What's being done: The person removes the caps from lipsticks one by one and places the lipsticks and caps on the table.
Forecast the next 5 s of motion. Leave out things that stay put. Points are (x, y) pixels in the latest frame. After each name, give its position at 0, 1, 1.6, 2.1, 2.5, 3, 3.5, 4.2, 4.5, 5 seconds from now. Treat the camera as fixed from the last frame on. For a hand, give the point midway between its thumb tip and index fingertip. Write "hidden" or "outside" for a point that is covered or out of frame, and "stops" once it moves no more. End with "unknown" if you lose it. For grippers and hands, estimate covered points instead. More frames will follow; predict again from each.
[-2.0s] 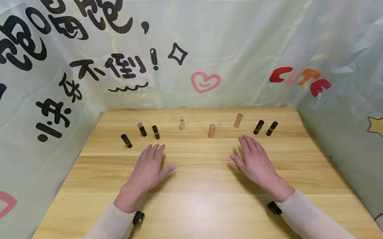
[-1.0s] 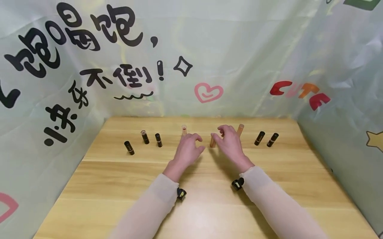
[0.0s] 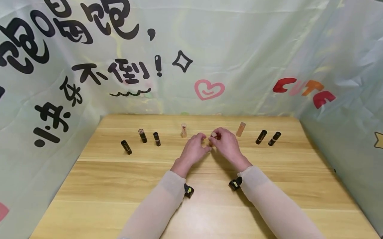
rose-gold lipstick: (211, 143) (207, 142) (206, 142) (207, 141) (208, 141) (208, 141) (207, 135) (213, 137) stops
rose-gold lipstick cap: (213, 136) (208, 135) (209, 134) (210, 134) (211, 133) (211, 133) (221, 132) (223, 137) stops
right hand: (215, 136) (212, 133) (210, 133) (210, 138) (211, 136) (211, 136) (222, 131) (224, 139) stops

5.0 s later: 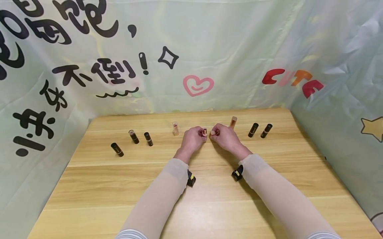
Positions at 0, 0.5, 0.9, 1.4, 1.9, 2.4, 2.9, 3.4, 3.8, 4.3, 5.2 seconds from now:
rose-gold lipstick: (232, 127) (232, 127) (232, 127) (232, 127) (232, 127) (231, 127) (231, 128) (230, 128) (220, 137) (206, 150) (205, 150)
rose-gold lipstick cap: (233, 121) (233, 121) (233, 121) (233, 121) (233, 121) (234, 120) (234, 120) (233, 121) (224, 128) (208, 144) (207, 143)
left hand: (209, 136) (209, 136) (209, 136) (209, 135) (205, 135) (207, 133) (211, 135) (212, 137) (215, 142) (212, 150) (212, 154)
right hand: (215, 135) (215, 135) (215, 135) (215, 135) (218, 134) (233, 118) (236, 120) (236, 123) (226, 129) (208, 147) (207, 146)

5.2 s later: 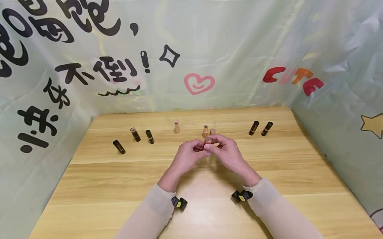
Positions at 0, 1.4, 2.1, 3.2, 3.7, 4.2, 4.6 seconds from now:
rose-gold lipstick: (206, 147) (206, 147) (206, 149) (204, 136) (206, 138) stops
rose-gold lipstick cap: (208, 141) (209, 139) (212, 137) (213, 134) (216, 138) stops
left hand: (213, 151) (213, 151) (211, 154) (209, 139) (212, 142) stops
right hand: (208, 144) (208, 143) (211, 139) (219, 137) (218, 141) stops

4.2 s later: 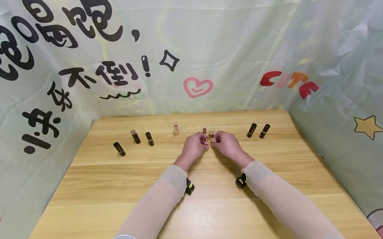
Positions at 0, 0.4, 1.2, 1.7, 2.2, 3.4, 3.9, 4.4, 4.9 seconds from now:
pink lipstick with gold base: (176, 130) (176, 130) (176, 130) (176, 130) (176, 130) (173, 132) (190, 141) (202, 149) (202, 149)
clear lipstick cap: (176, 125) (176, 125) (176, 125) (176, 125) (176, 125) (175, 127) (192, 134) (205, 142) (205, 142)
left hand: (211, 144) (210, 144) (189, 143) (180, 137) (177, 135) (180, 128) (198, 141) (209, 151) (210, 152)
right hand: (217, 143) (217, 143) (219, 130) (195, 127) (183, 125) (178, 126) (194, 134) (204, 145) (205, 144)

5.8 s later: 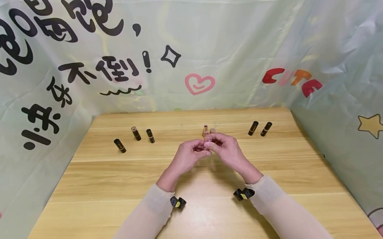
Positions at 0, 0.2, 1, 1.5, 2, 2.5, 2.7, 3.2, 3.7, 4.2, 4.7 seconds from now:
clear lipstick cap: (208, 139) (211, 137) (220, 145) (219, 148) stops
left hand: (214, 150) (212, 151) (213, 151) (213, 153) (213, 154) (213, 153) (213, 153) (213, 154) (206, 151) (200, 147) (210, 133)
right hand: (208, 143) (210, 140) (222, 149) (220, 151) (221, 151) (221, 152) (221, 152) (221, 151) (221, 151) (232, 143) (256, 120)

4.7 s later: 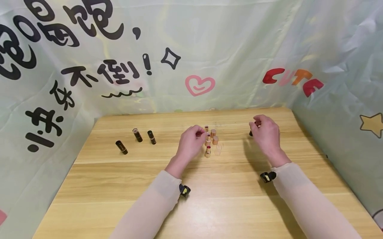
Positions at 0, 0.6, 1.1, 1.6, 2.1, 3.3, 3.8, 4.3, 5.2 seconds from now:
black and gold lipstick: (251, 133) (251, 133) (252, 132) (249, 129) (233, 123) (184, 135) (183, 133) (184, 134) (179, 134)
black lipstick cap: (257, 124) (256, 124) (256, 125) (253, 121) (236, 115) (188, 126) (186, 123) (188, 120) (187, 132)
left hand: (210, 134) (250, 125) (254, 132) (254, 127) (238, 120) (192, 136) (193, 134) (190, 134) (185, 135)
right hand: (256, 120) (260, 120) (259, 124) (256, 121) (237, 115) (187, 129) (186, 127) (187, 123) (193, 131)

